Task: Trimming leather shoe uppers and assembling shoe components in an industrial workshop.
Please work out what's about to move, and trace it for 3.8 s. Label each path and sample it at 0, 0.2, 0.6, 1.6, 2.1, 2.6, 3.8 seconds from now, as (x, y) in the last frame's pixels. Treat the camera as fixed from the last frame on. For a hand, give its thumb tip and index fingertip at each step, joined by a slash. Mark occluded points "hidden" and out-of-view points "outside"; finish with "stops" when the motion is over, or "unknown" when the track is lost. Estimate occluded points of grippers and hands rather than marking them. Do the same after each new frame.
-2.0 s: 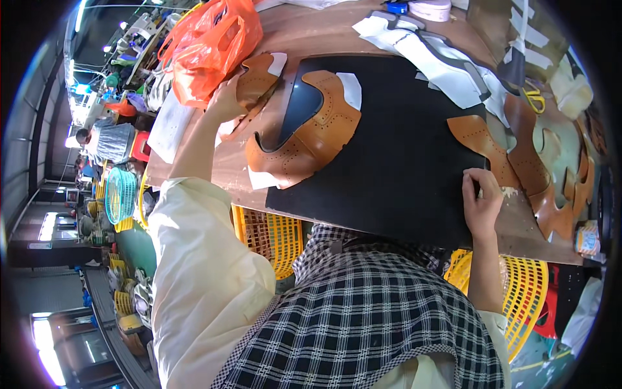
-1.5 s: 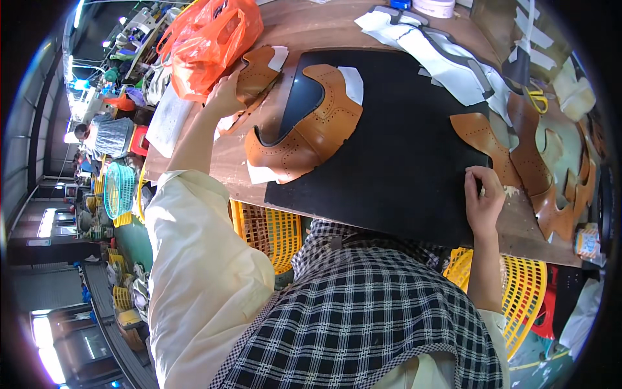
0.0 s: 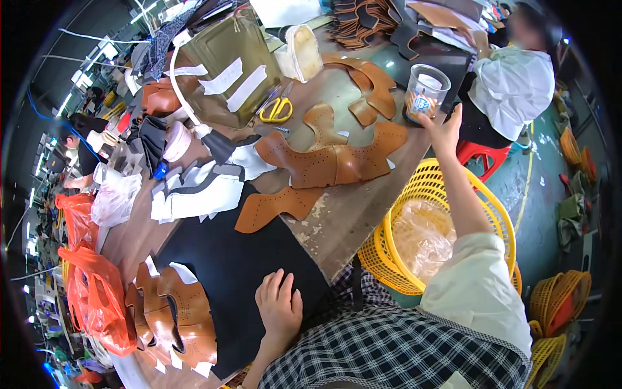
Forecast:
clear plastic snack jar: (426, 94) (425, 93) (427, 92) (353, 232) (352, 237) (359, 244) (347, 236)
metal fork: hidden hidden hidden hidden hidden (382, 223) (367, 234)
left hand: (297, 293)/(290, 276) (296, 293)/(289, 277) (296, 292)/(288, 276) (353, 260)/(321, 214) (351, 257)/(320, 212) (352, 263)/(317, 218) (346, 254)/(311, 212)
right hand: (420, 115)/(460, 105) (415, 106)/(453, 96) (415, 100)/(449, 89) (398, 246)/(397, 217) (369, 248)/(365, 243) (418, 237)/(421, 228) (386, 246)/(389, 233)

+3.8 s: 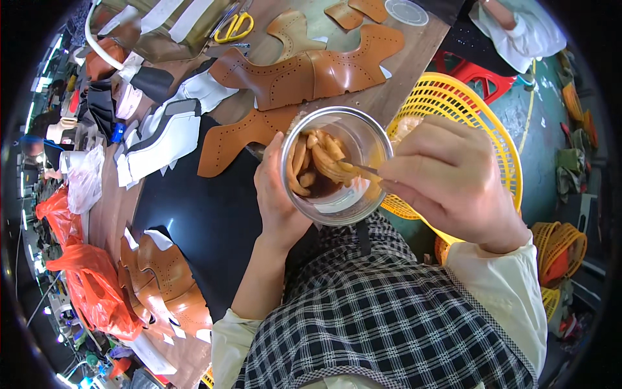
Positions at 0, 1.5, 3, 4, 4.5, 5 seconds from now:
clear plastic snack jar: (336, 165) (319, 166) (327, 161) (328, 160) (334, 167) (323, 159)
metal fork: (363, 169) hidden (347, 169) (348, 182) (347, 161) (331, 165)
right hand: (392, 186)/(399, 168) (368, 198)/(354, 186) (388, 190)/(386, 172) (392, 204)/(394, 188) (384, 185)/(380, 168) (364, 191)/(353, 174)

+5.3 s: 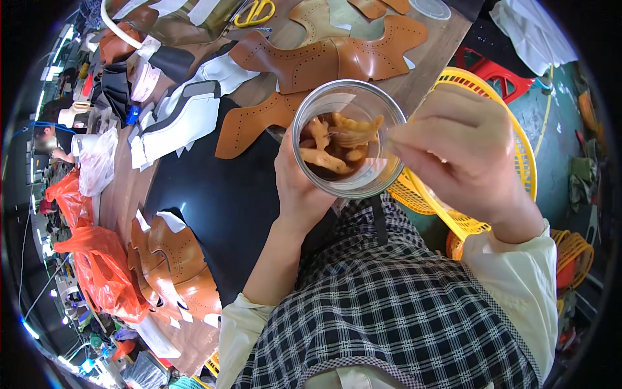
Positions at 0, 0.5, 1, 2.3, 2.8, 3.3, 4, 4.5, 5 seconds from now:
clear plastic snack jar: (348, 139) (356, 138) (369, 142) (352, 127) (334, 133) (348, 131) (337, 126) (444, 101) (451, 11)
metal fork: (367, 137) (415, 130) (445, 127) (442, 129) (441, 143) (439, 165) hidden hidden hidden
piece of braised food: (350, 131) (350, 131) (363, 128) (383, 125) hidden hidden hidden hidden hidden
left hand: (365, 170)/(320, 124) (367, 172)/(313, 120) (356, 180)/(308, 123) (361, 177)/(302, 121) (357, 177)/(310, 117) (360, 175)/(312, 121) (359, 170)/(312, 129) (400, 184)/(347, 119) (287, 226)/(252, 212)
right hand: (406, 144)/(407, 137) (461, 137)/(468, 139) (494, 139)/(499, 144) (484, 132)/(477, 139) (501, 253)/(477, 259) (485, 168)/(491, 170) (405, 188)/(426, 69) (428, 159)/(480, 66) (434, 24)/(481, 10)

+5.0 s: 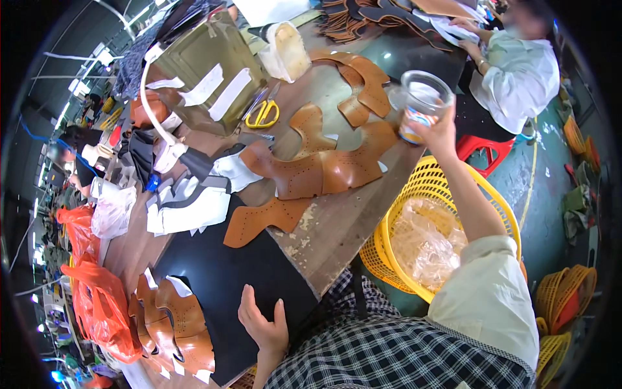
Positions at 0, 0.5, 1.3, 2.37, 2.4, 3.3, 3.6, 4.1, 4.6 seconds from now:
clear plastic snack jar: (423, 107) (406, 105) (406, 105) (405, 103) (404, 104) (400, 105) (402, 106) (410, 103) (406, 91)
round clear plastic lid: (397, 97) hidden hidden (406, 77) (406, 77) (407, 79) (407, 79) (405, 82) (405, 85)
left hand: (278, 305)/(250, 291) (274, 303)/(256, 288) (273, 303)/(256, 291) (277, 303)/(266, 292) (277, 303)/(266, 292) (278, 304)/(266, 293) (279, 304)/(267, 294) (270, 308)/(261, 295) unknown
right hand: (408, 123)/(451, 95) (425, 106)/(427, 106) (430, 101)/(431, 102) (402, 103)/(404, 78) (400, 103)/(403, 77) (400, 106)/(400, 74) (403, 106)/(395, 72) (407, 103)/(398, 72) (407, 103)/(396, 71)

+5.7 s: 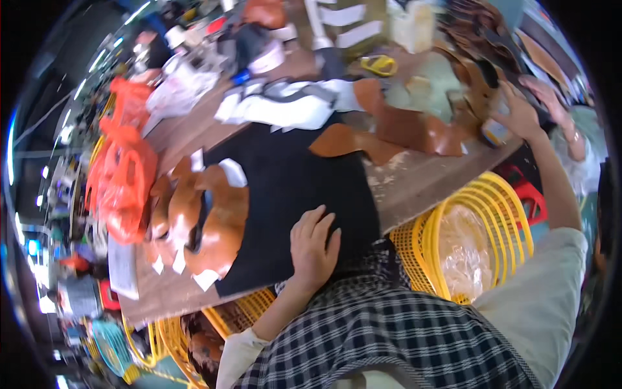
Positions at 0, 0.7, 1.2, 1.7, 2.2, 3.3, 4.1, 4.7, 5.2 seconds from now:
clear plastic snack jar: (501, 121) (409, 130) (409, 130) (409, 130) hidden hidden hidden hidden hidden
curved brown leather upper with white lining: (225, 222) (227, 223) (313, 265) (254, 244) (223, 217) (202, 217) (196, 212) (187, 217) (188, 219)
curved brown leather upper with white lining: (184, 211) (184, 211) (184, 211) (184, 211) (184, 211) (157, 206) (168, 191) hidden hidden
curved brown leather upper with white lining: (159, 207) (159, 207) (159, 207) (159, 207) (159, 207) (151, 222) (157, 200) hidden hidden
left hand: (336, 231)/(330, 216) (223, 244)/(206, 237) (280, 291)/(270, 279) (247, 271)/(236, 263) (208, 212)/(208, 220) (200, 202)/(174, 202) (187, 207)/(174, 204) (171, 205)/(143, 208) (179, 216)/(169, 211)
right hand: (498, 116)/(505, 81) (387, 206)/(384, 204) (317, 195)/(315, 185) (338, 175)/(335, 173) (335, 185)/(335, 183) stops

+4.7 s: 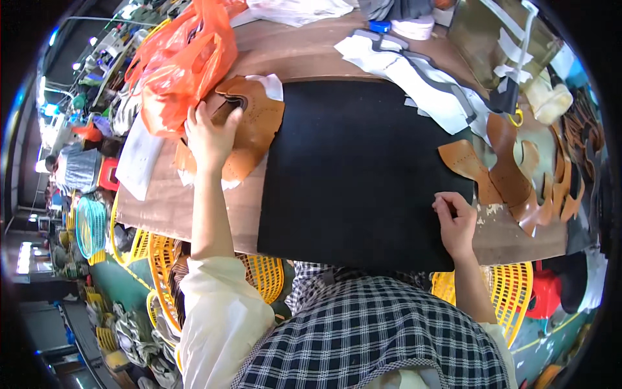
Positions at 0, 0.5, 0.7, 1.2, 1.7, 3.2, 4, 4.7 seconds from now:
curved brown leather upper with white lining: (255, 138) (255, 141) (256, 139) (264, 138) (273, 131) stops
white shoe lining with gray edge: (410, 78) (410, 78) (410, 78) (410, 78) (410, 78) (392, 194) (360, 222) (380, 215)
long perforated brown leather piece: (510, 180) (510, 180) (510, 180) (510, 180) (512, 194) (519, 202) (519, 202) (508, 213)
left hand: (240, 115)/(200, 104) (244, 132)/(231, 119) (242, 129)/(235, 114) (253, 132)/(248, 112) (343, 155)/(341, 127) (399, 202)/(410, 192) (366, 253)/(366, 212) (275, 201)/(271, 189)
right hand: (439, 198)/(438, 196) (437, 199)/(437, 196) (431, 199)/(432, 195) (453, 201)/(455, 194) (532, 176)/(536, 166) (434, 212)/(437, 203) (453, 228)/(461, 202) (513, 220)/(515, 214)

